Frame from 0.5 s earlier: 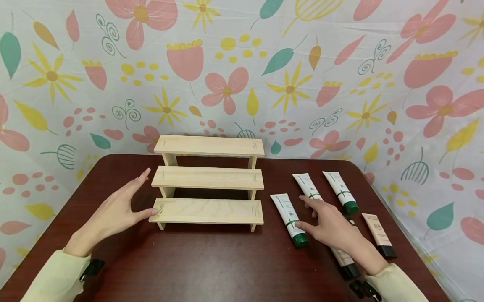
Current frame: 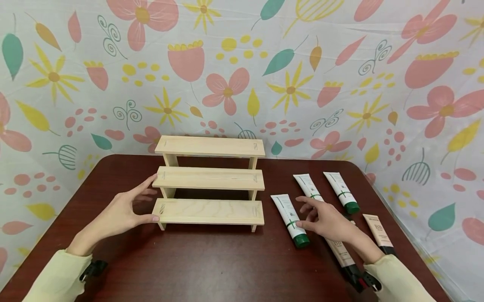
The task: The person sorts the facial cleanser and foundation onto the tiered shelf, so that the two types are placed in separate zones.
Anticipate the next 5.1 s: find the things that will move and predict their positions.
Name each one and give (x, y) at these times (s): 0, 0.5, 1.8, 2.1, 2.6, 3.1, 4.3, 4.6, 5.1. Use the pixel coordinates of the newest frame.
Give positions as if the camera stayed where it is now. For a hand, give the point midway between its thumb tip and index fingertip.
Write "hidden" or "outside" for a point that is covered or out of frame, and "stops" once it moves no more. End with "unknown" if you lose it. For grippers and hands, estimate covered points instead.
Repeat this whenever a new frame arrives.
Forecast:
white facial cleanser tube with green cap: (290, 219) (290, 219) (291, 220) (294, 223) (294, 224) (294, 224) (296, 216) (297, 211) (298, 207)

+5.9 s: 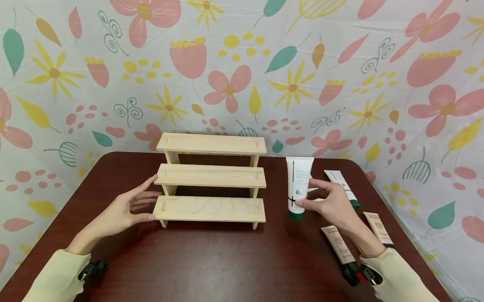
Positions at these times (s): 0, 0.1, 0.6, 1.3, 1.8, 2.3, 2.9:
white facial cleanser tube with green cap: (298, 187) (296, 185) (283, 174) (260, 158) (237, 141) (212, 126) (194, 115)
right hand: (308, 191) (305, 188) (290, 179) (266, 165) (242, 148) (218, 132) (202, 121)

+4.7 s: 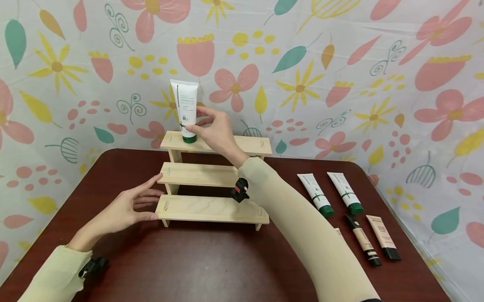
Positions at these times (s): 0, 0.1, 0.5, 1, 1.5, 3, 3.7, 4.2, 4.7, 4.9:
right hand: (198, 117) (198, 117) (199, 118) (201, 117) (198, 118) (264, 142) (309, 166) (326, 173) (333, 175) (335, 180)

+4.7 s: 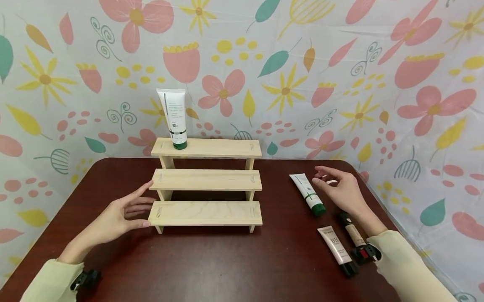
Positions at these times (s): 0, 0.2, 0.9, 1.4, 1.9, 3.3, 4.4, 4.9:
white facial cleanser tube with green cap: (308, 194) (308, 194) (308, 194) (307, 194) (306, 194) (301, 195) stops
right hand: (321, 174) (324, 178) (324, 187) (321, 188) (318, 189) (312, 193) (310, 197) (309, 198)

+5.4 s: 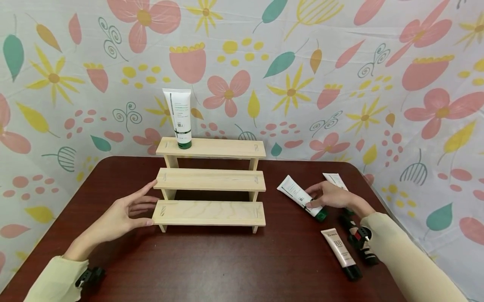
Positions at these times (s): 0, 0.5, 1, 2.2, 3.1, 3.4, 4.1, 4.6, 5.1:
white facial cleanser tube with green cap: (301, 197) (301, 192) (300, 186) (298, 160) (270, 137) (258, 130) (238, 120) (228, 119) (222, 115)
right hand: (312, 199) (312, 195) (311, 189) (308, 166) (279, 143) (267, 137) (245, 128) (235, 126) (230, 122)

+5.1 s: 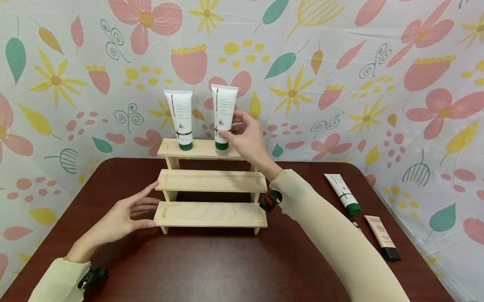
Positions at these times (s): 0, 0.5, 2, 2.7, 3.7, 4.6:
right hand: (231, 123) (227, 124) (224, 127) (230, 128) (291, 141) (342, 168)

